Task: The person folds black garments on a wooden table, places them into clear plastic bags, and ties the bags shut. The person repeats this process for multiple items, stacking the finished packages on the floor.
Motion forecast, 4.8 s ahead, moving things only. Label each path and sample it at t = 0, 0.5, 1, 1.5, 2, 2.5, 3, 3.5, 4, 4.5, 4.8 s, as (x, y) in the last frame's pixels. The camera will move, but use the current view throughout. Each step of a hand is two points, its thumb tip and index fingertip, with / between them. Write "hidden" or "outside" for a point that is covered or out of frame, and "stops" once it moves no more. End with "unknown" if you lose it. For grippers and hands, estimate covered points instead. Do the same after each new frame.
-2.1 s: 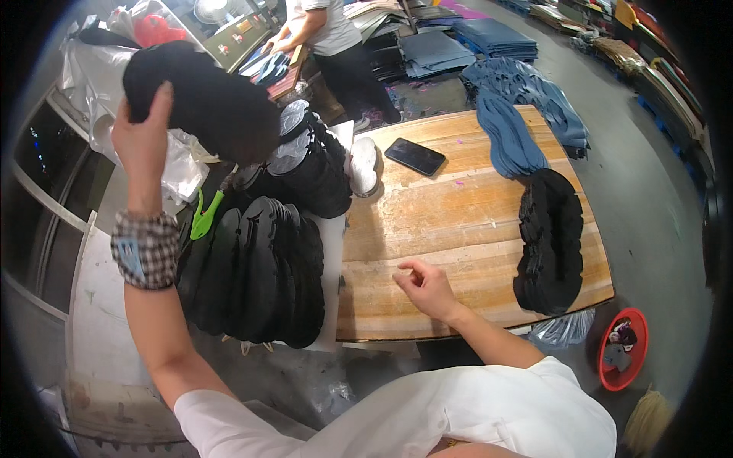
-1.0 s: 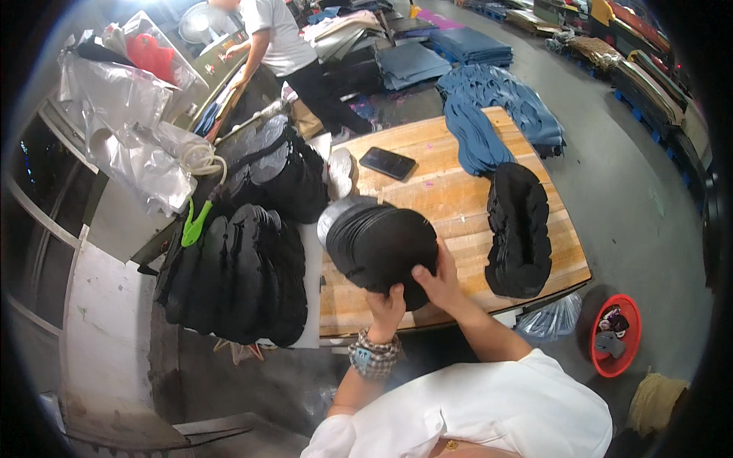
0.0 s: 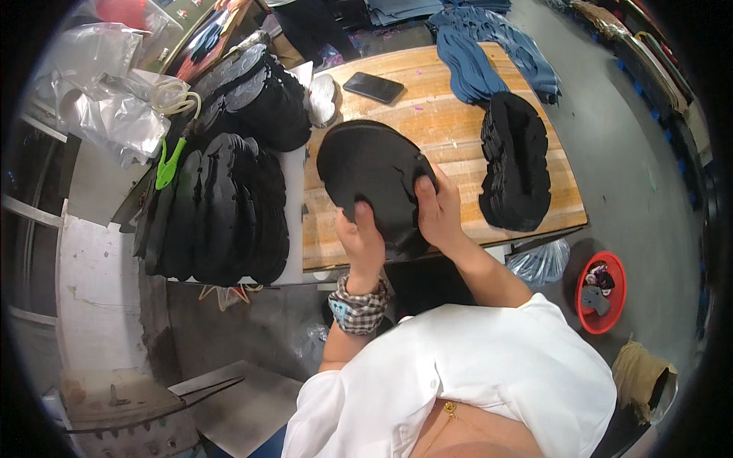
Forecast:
stack of black shoe-upper cutouts: (376, 183) (376, 200) (361, 222) (367, 224) (365, 211) (356, 227) (362, 220) (384, 256) (376, 229) (343, 260) (329, 264)
left hand: (357, 205)/(364, 184) (360, 223)/(375, 208) (351, 250)/(336, 219) (332, 242)/(349, 213) (355, 241)/(344, 214) (335, 264)/(323, 235) (345, 252)/(332, 226) (371, 277)/(348, 249) (344, 267)/(339, 226) (341, 288)/(299, 273) (303, 299)/(284, 265)
right hand: (418, 176)/(408, 171) (402, 160)/(402, 160) (396, 186)/(385, 188) (395, 177)/(399, 155) (386, 224)/(388, 212) (373, 252)/(384, 229) (379, 240)/(382, 226) (410, 255)/(398, 264) (393, 247)/(389, 234) (375, 273)/(370, 278) (350, 293)/(349, 270)

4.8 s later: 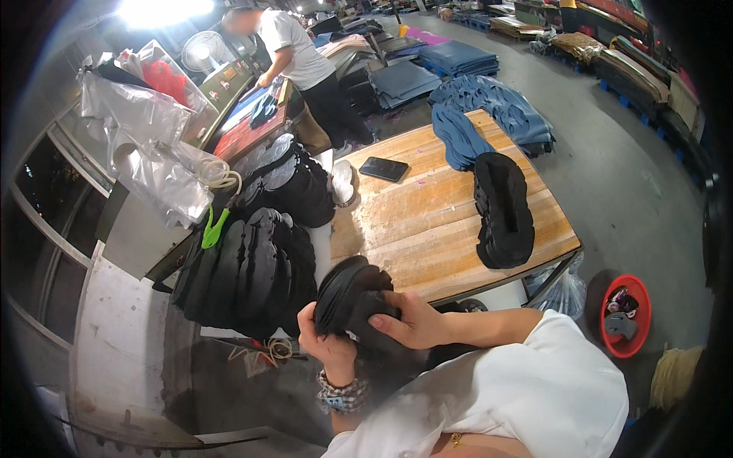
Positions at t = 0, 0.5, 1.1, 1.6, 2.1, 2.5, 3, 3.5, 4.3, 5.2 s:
stack of black shoe-upper cutouts: (350, 300) (332, 331) (357, 286) (362, 275) (351, 290) (374, 271) (309, 381) (340, 288) hidden (425, 253)
bunch of black offcut strips: hidden hidden hidden hidden hidden (421, 267) (577, 233) (597, 249) hidden hidden
left hand: (329, 322)/(315, 303) (290, 332)/(310, 318) (334, 321)/(315, 281) (353, 311)/(330, 284) (334, 289)/(300, 281) (361, 289)/(348, 275) (287, 391)/(276, 366) (306, 301)/(339, 301) (450, 221)/(446, 216) (417, 293)/(389, 270)
right hand: (367, 322)/(367, 309) (357, 371)/(342, 356) (393, 302)/(374, 289) (401, 292)/(383, 287) (380, 281)/(364, 297) (421, 291)/(414, 283) (567, 258)/(560, 226) (621, 232)/(602, 227) unknown

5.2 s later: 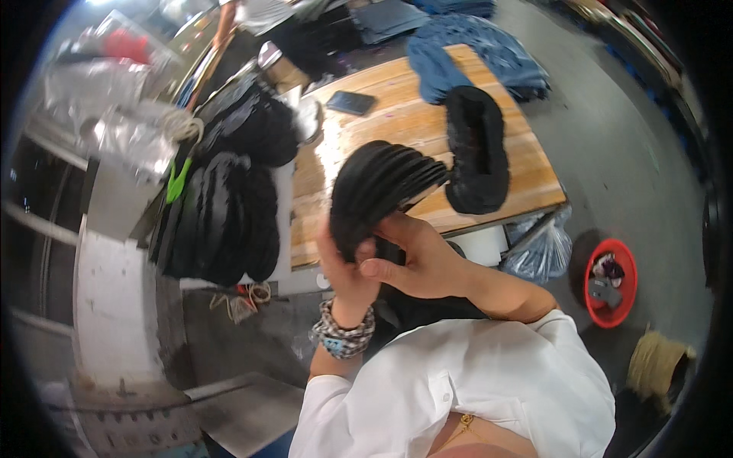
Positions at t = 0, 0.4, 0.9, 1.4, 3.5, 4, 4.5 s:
stack of black shoe-upper cutouts: (378, 192) (319, 217) (292, 227) (267, 191) (479, 141) stops
left hand: (364, 237)/(335, 211) (330, 263)/(273, 230) (322, 234)/(276, 211) (215, 228)/(189, 192) (307, 133)/(286, 112) (236, 106)/(226, 95) (238, 108)/(230, 94)
right hand: (361, 271)/(361, 228) (307, 238)/(303, 233) (315, 224)/(285, 224) (362, 259)/(414, 140) (528, 224)/(516, 202) (377, 230)/(378, 207) (377, 242)/(377, 219)

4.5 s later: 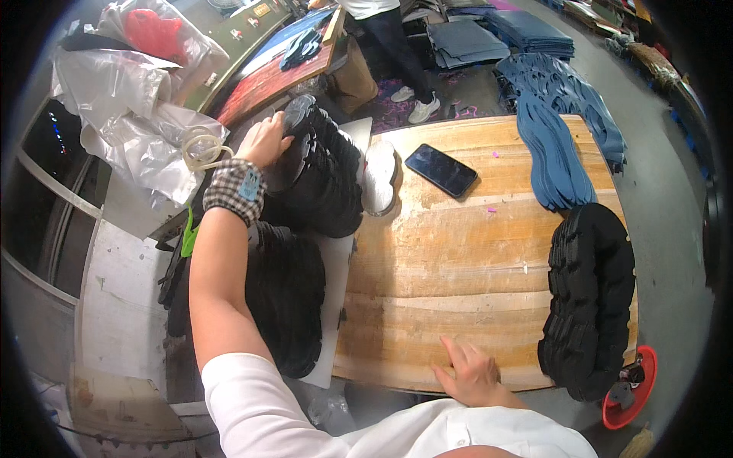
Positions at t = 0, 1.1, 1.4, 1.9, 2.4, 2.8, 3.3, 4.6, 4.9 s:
stack of black shoe-upper cutouts: (273, 143) (340, 328) (425, 411) (430, 342) (433, 354) (445, 385) (417, 371) (601, 312) (590, 303)
left hand: (287, 139)/(278, 118) (302, 305)/(293, 305) (416, 441)/(435, 437) (411, 343)/(409, 305) (420, 373)/(419, 340) (415, 419)/(426, 396) (398, 416)/(390, 379) (591, 242)/(599, 269) (588, 253)/(588, 260)
right hand: (437, 370)/(444, 343) (469, 362)/(424, 370) (449, 355)/(434, 350) (467, 354)/(481, 322) (478, 377)/(473, 349) (471, 311)/(469, 312) (456, 391)/(445, 381) (621, 282)/(629, 275) (616, 302)/(630, 289)

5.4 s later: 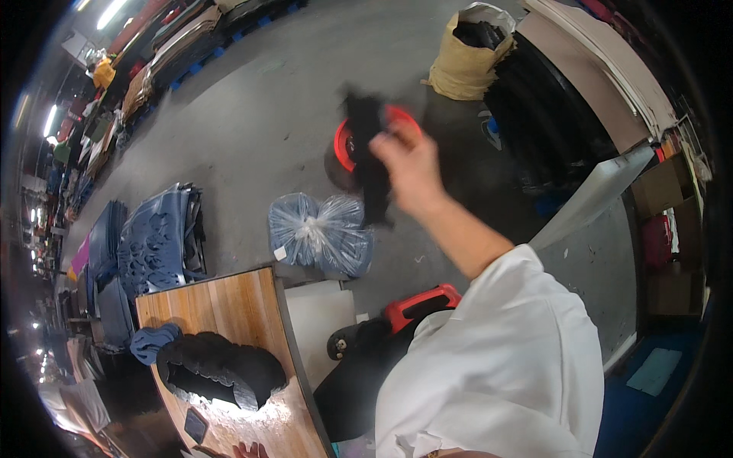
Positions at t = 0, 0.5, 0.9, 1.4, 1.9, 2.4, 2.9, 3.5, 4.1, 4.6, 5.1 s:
left hand: (242, 453)/(238, 446) outside/(251, 454) outside (426, 442)/(421, 444) (431, 453)/outside outside (393, 437)/(387, 441) outside unknown
right hand: (372, 142)/(375, 123) (404, 143)/(405, 146) (329, 339)/(334, 339) (313, 413)/(308, 414) (326, 439)/(304, 449) outside outside (343, 450)/outside (356, 453)/outside outside outside

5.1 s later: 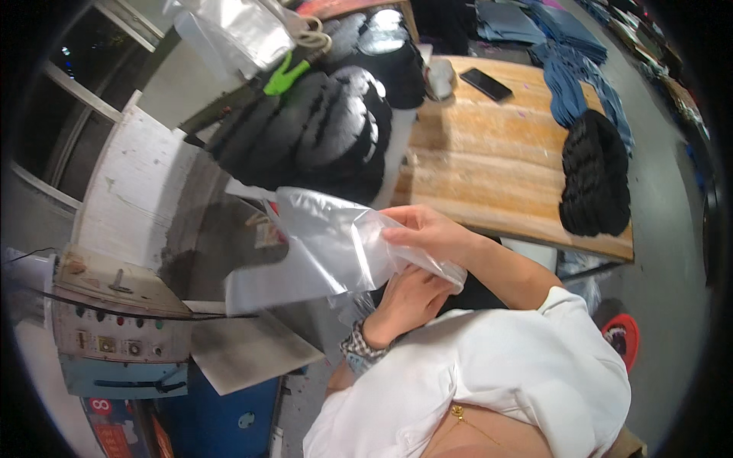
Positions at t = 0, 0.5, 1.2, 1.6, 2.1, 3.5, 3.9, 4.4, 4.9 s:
clear plastic bag: (332, 250) (468, 241) (475, 206) (472, 201) (501, 201) (609, 229) (635, 93) (609, 127) (616, 148)
left hand: (446, 298)/(448, 288) (380, 223)/(391, 202) (365, 274)/(389, 274) (385, 276)/(406, 281) (453, 243)/(439, 236) (433, 295)/(444, 275) outside (545, 122)/(546, 110) (538, 138)/(550, 129)
right hand: (384, 224)/(365, 227) (495, 258)/(493, 234) (465, 286)/(471, 230) (465, 255)/(466, 215) (439, 244)/(438, 238) (678, 226)/(678, 224) (672, 167)/(674, 160) (630, 170)/(641, 165) (644, 198)/(641, 189)

